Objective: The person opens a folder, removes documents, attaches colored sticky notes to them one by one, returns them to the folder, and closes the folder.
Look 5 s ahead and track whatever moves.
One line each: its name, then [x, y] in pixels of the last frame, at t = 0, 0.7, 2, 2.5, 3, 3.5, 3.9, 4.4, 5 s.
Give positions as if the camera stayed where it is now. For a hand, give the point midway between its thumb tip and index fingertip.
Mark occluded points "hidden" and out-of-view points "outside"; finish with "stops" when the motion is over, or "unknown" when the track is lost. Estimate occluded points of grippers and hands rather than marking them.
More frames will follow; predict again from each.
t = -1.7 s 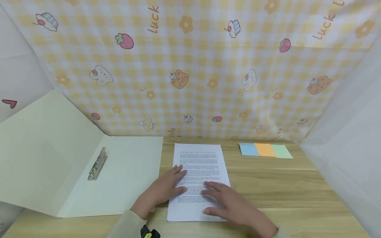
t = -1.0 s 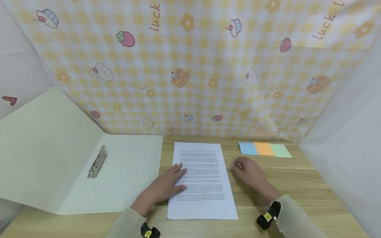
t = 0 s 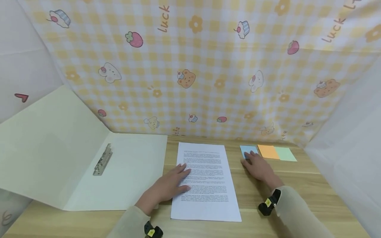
blue sticky note pad: [248, 151] [247, 155] [247, 156] [248, 157] [246, 159] [243, 162] [236, 167] [229, 175] [223, 182]
right hand: [242, 157] [249, 152] [249, 158] [252, 154] [247, 157] [241, 159] [233, 163] [224, 168] [219, 165]

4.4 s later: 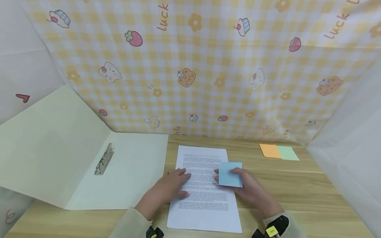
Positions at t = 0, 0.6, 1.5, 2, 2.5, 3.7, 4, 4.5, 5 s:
blue sticky note pad: [230, 175] [223, 182] [222, 186] [223, 188] [217, 189] [216, 190] [225, 181] [247, 162] [247, 162]
single blue sticky note: hidden hidden hidden [223, 177] [215, 173] [194, 155] [187, 152] [196, 164] [197, 165]
left hand: [188, 186] [221, 186] [219, 189] [216, 185] [209, 175] [189, 155] [183, 155] [192, 166] [192, 167]
right hand: [225, 168] [220, 164] [217, 166] [219, 163] [212, 177] [207, 187] [217, 176] [245, 157] [249, 158]

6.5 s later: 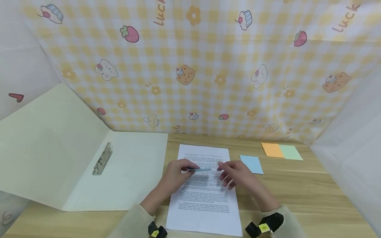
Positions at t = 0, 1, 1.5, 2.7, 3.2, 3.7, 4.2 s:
single blue sticky note: [200, 169] [198, 177] [195, 180] [188, 184] [189, 185] [191, 187] [191, 187]
left hand: [195, 172] [186, 167] [186, 172] [178, 176] [179, 178] [181, 187] [181, 186]
right hand: [216, 168] [203, 169] [201, 171] [198, 178] stops

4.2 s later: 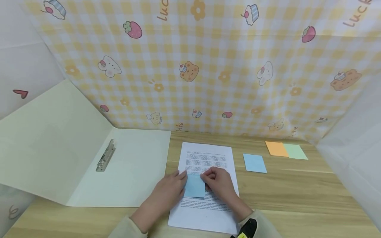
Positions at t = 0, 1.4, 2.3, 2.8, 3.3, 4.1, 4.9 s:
right hand: [199, 178] [179, 183] [189, 186] [200, 189] [201, 187] [210, 178] [269, 155]

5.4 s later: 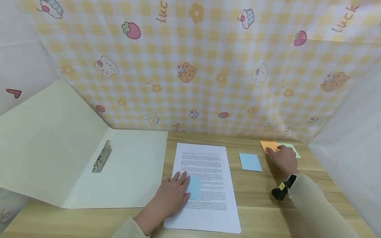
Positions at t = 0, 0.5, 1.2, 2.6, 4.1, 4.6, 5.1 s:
orange sticky note pad: [269, 147] [268, 146] [269, 150] [264, 171] [232, 181] stops
right hand: [272, 149] [270, 149] [270, 152] [256, 170] [223, 181] [225, 181] [231, 178]

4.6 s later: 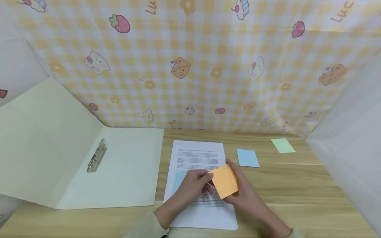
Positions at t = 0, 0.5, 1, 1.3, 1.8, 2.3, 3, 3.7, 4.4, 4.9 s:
orange sticky note pad: [224, 181] [226, 183] [231, 181] [234, 182] [234, 182] [229, 185] [227, 184] [234, 181] [272, 161] [271, 164]
single orange sticky note: hidden hidden hidden hidden [231, 174] [227, 173] [215, 164] [209, 155] [217, 168] [220, 175]
left hand: [214, 178] [214, 178] [230, 181] [235, 183] [229, 183] [221, 175] [207, 160] [202, 155] [210, 172] [213, 178]
right hand: [221, 179] [227, 176] [231, 174] [232, 173] [231, 173] [224, 180] [222, 183] [231, 180] [272, 161] [273, 165]

